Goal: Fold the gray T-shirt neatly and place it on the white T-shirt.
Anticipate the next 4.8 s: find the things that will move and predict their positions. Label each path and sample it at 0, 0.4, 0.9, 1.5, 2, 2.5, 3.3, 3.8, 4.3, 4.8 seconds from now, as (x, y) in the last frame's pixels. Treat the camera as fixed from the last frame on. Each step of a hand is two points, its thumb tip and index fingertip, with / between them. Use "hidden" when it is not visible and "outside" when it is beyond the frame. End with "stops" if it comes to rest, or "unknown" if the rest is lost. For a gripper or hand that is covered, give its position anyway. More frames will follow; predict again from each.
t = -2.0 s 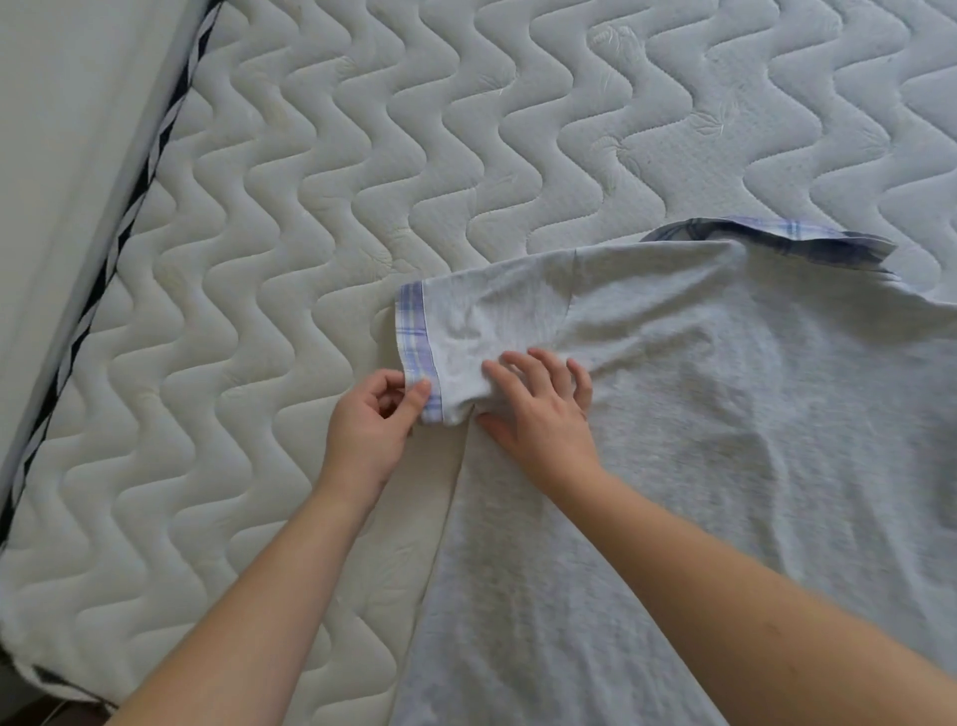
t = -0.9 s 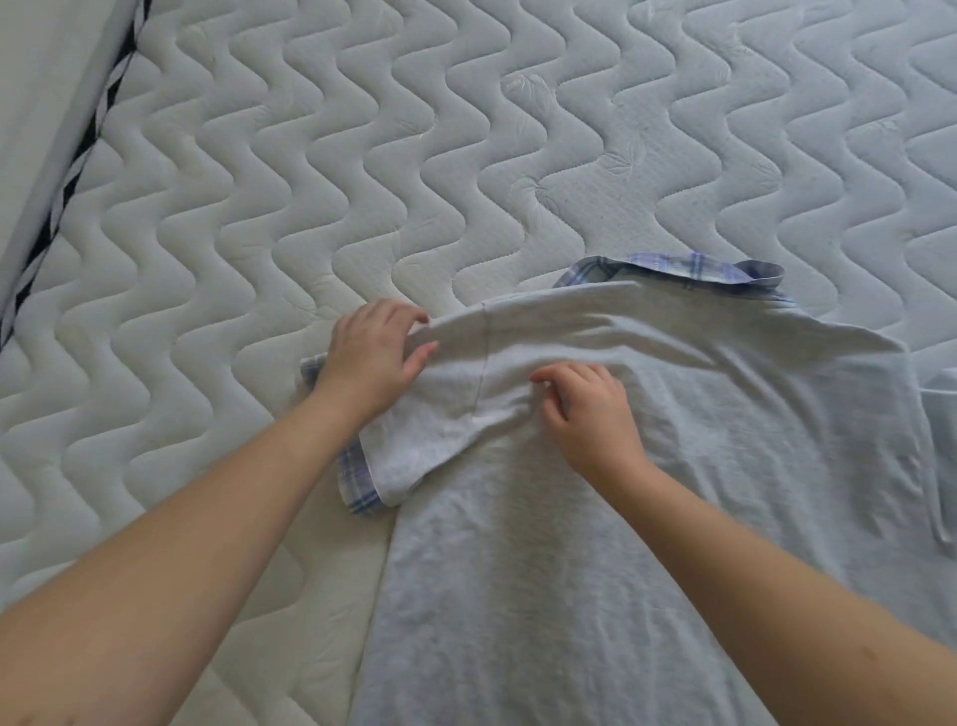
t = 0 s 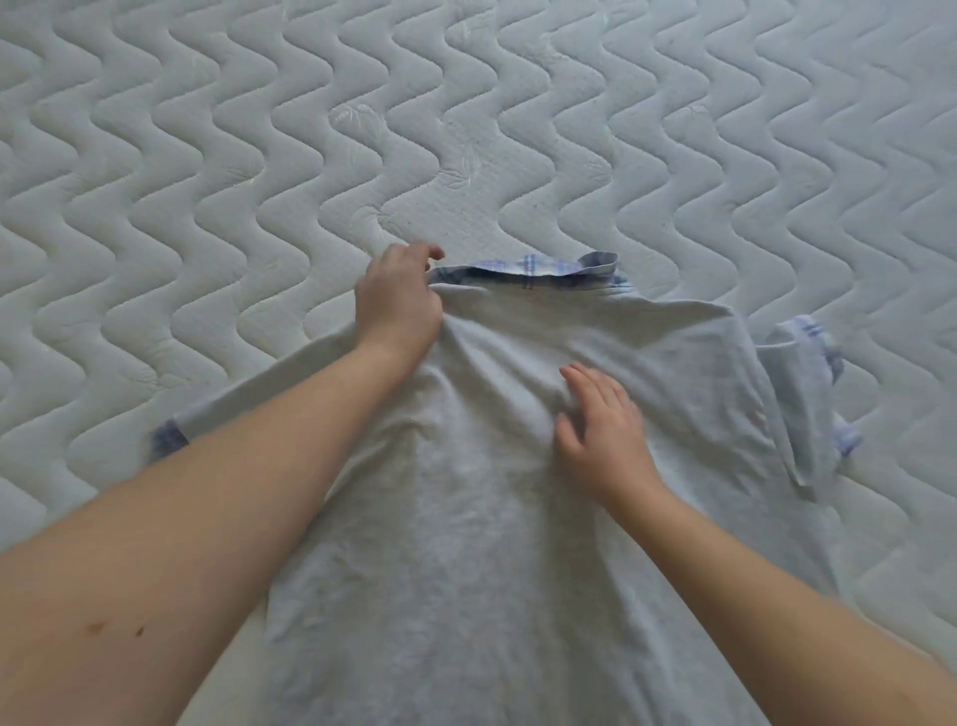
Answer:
gray T-shirt with blue plaid collar and cuffs: (516, 531) (530, 558) (514, 542) (516, 538) (534, 530) (536, 527) (534, 536) (603, 534) (578, 521) (602, 574)
left hand: (418, 290)/(436, 255) (688, 424)/(694, 368) (722, 446)/(708, 384) (714, 445)/(701, 388) (707, 449)/(697, 392) (707, 458)/(708, 398) (784, 399)/(759, 351) (799, 334)/(788, 322) (781, 351)/(778, 332) (791, 352)/(811, 351)
right hand: (564, 416)/(564, 366) (780, 417)/(804, 379) (793, 417)/(812, 413) (911, 499)/(929, 487) (872, 398)/(878, 397) (850, 371)/(853, 361) (839, 501)/(848, 517) (897, 486)/(891, 501) (884, 476)/(880, 494) (901, 493)/(922, 522)

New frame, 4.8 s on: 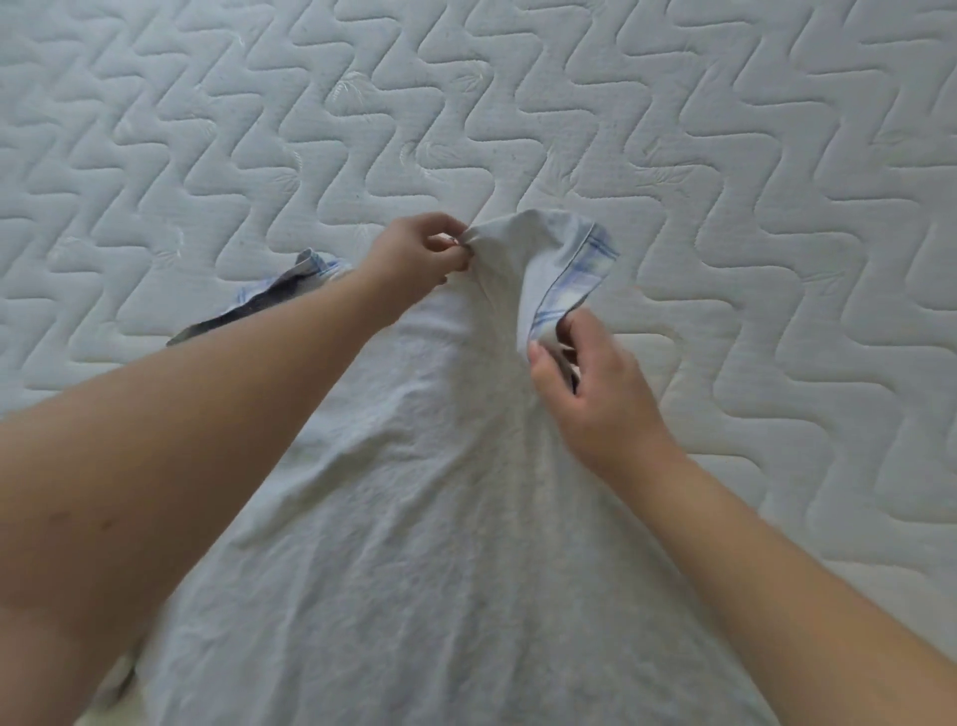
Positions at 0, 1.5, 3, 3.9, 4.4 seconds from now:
gray T-shirt with blue plaid collar and cuffs: (396, 539) (358, 530) (367, 527) (362, 579) (360, 600)
left hand: (467, 256)/(471, 248) (408, 274)/(388, 239) (384, 267)/(377, 235) (595, 597)/(583, 578) (577, 699)/(587, 705)
right hand: (533, 344)/(556, 361) (351, 511)/(337, 445) (467, 426)/(494, 410) outside outside

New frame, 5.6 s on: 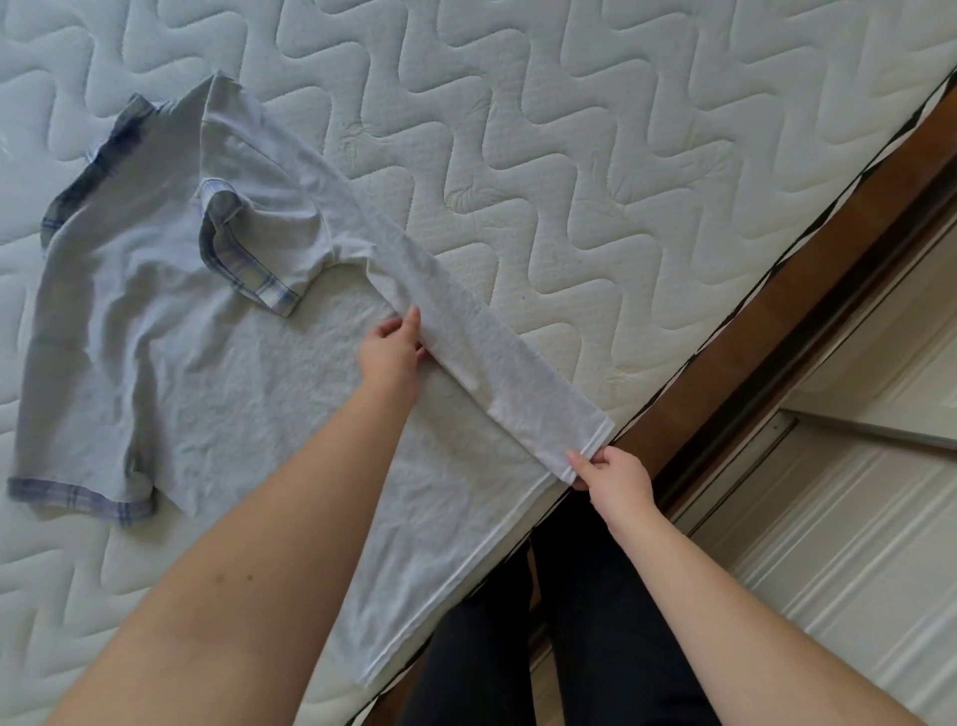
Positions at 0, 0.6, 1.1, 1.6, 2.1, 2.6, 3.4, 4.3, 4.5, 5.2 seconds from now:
gray T-shirt with blue plaid collar and cuffs: (307, 352) (298, 351) (304, 365) (291, 357) (277, 345) (286, 337) (281, 328) (288, 348) stops
left hand: (416, 312)/(410, 319) (393, 291)/(396, 306) (288, 272)/(290, 301) (201, 244)/(205, 252) (199, 187)/(162, 161) (238, 90)/(228, 105) (232, 68)/(215, 62) (161, 242)/(149, 209) (160, 252)/(153, 223) (247, 272)/(223, 285)
right hand: (567, 450)/(572, 462) (559, 473)/(561, 487) (533, 429)/(546, 476) (404, 359)/(410, 330) (384, 312)/(392, 284) (347, 265)/(346, 243) (372, 257)/(362, 238) (349, 270)/(359, 240) (341, 271)/(342, 247) (325, 255)/(306, 231)

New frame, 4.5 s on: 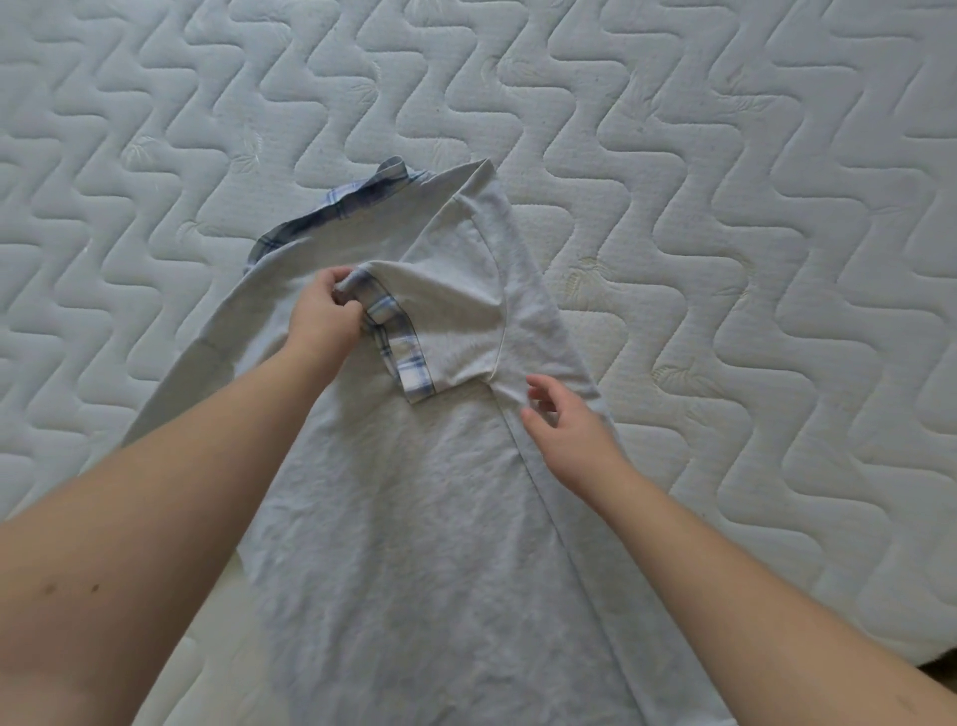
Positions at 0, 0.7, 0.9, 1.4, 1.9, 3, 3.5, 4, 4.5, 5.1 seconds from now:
left hand: (351, 308)/(357, 277) (421, 359)/(391, 360) (425, 361)/(413, 361) (417, 386)/(423, 405) (400, 285)/(372, 276) (361, 302)/(352, 334) (451, 380)/(432, 337) (520, 508)/(507, 462) (640, 650)/(627, 648) outside
right hand: (521, 406)/(526, 374) (508, 378)/(498, 343) (520, 373)/(512, 341) (517, 370)/(514, 337) (511, 310)/(498, 292) (477, 160)/(478, 145) (492, 401)/(477, 357) (564, 536)/(554, 480) (683, 640)/(704, 645) (712, 658)/(764, 672)

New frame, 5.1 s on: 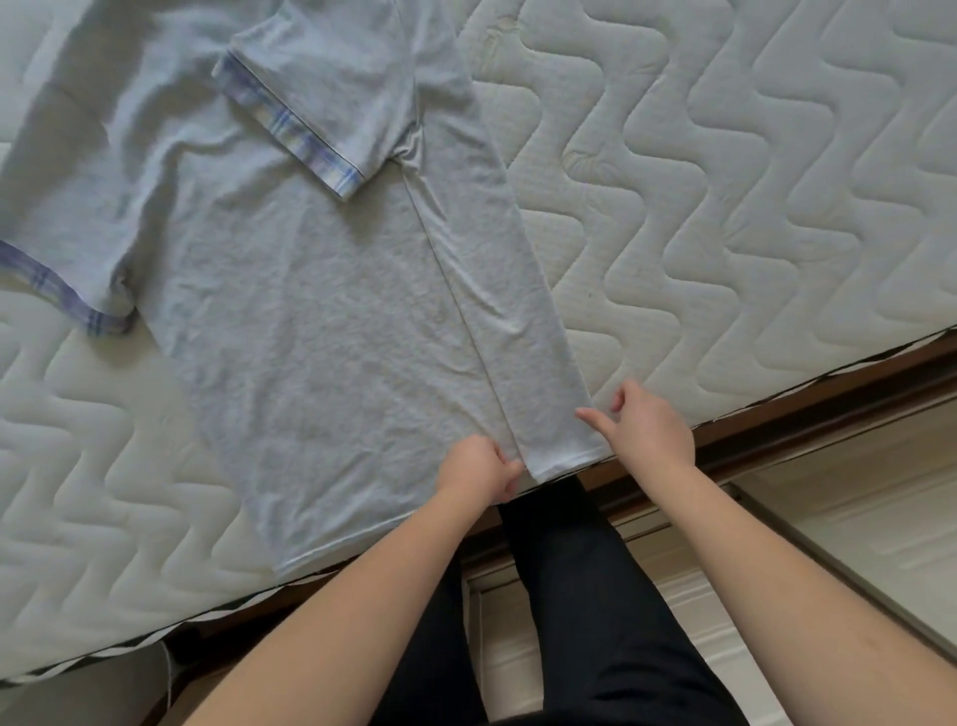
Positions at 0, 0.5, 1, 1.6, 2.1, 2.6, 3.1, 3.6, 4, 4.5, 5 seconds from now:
gray T-shirt with blue plaid collar and cuffs: (329, 232) (321, 234) (321, 234) (315, 223) (326, 224) (348, 216) (359, 216) (353, 222) (371, 211) (388, 214) (375, 211)
left hand: (519, 461)/(510, 485) (328, 332)/(337, 330) (70, 223)/(39, 195) (17, 169)/(2, 178) (57, 111)/(48, 76) (63, 108)/(79, 83) (115, 57)/(123, 38) (111, 37)/(103, 49) (115, 19)/(90, 37) (120, 27)/(82, 12) (134, 54)/(137, 72)
right hand: (577, 405)/(614, 412) (427, 272)/(421, 267) (224, 189)/(223, 154) (91, 83)/(100, 51) (104, 37)/(110, 54) (119, 94)/(171, 91) (175, 97)/(171, 97) (235, 147)/(231, 138) (262, 61)/(275, 79) (285, 48)/(315, 39) (227, 47)/(229, 46)

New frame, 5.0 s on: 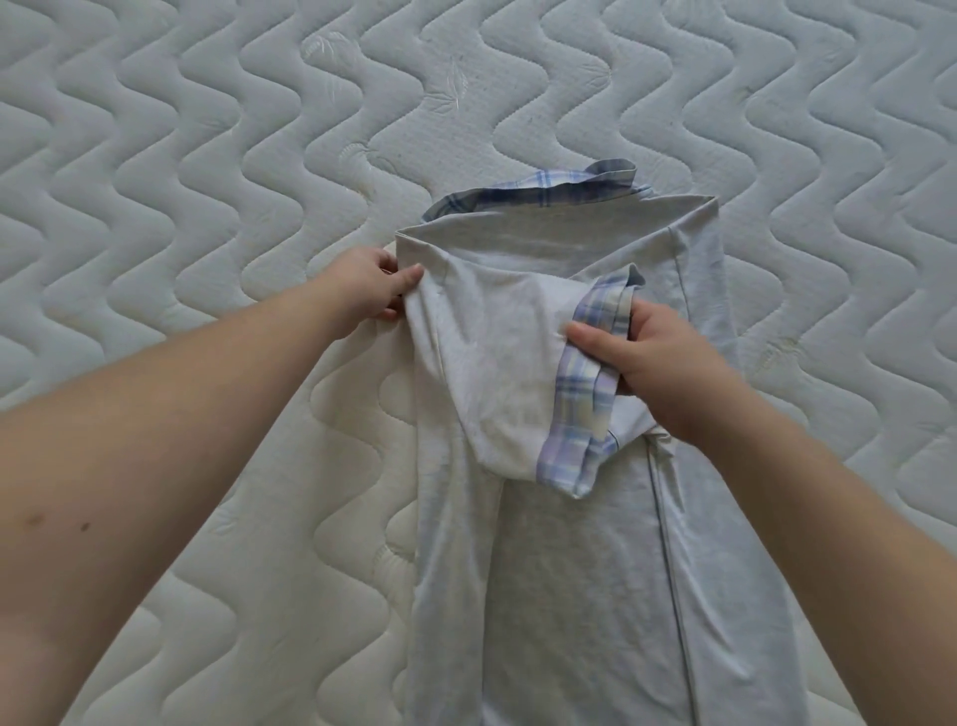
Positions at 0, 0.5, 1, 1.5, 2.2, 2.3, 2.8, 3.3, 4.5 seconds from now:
gray T-shirt with blue plaid collar and cuffs: (583, 457) (586, 452) (588, 450) (584, 448) (598, 462) (596, 466) (595, 468) (597, 476) (592, 452)
left hand: (421, 266)/(414, 280) (432, 240)/(416, 224) (422, 261)/(396, 262) (443, 256)/(402, 222) (473, 484)/(458, 472) (468, 511)/(453, 500) (454, 563)/(457, 593) (475, 682)/(466, 667) outside
right hand: (567, 328)/(565, 326) (594, 351)/(588, 346) (596, 357)/(591, 353) (636, 341)/(656, 362) (495, 494)/(510, 490) (483, 532)/(490, 517) (465, 683)/(459, 657) outside outside

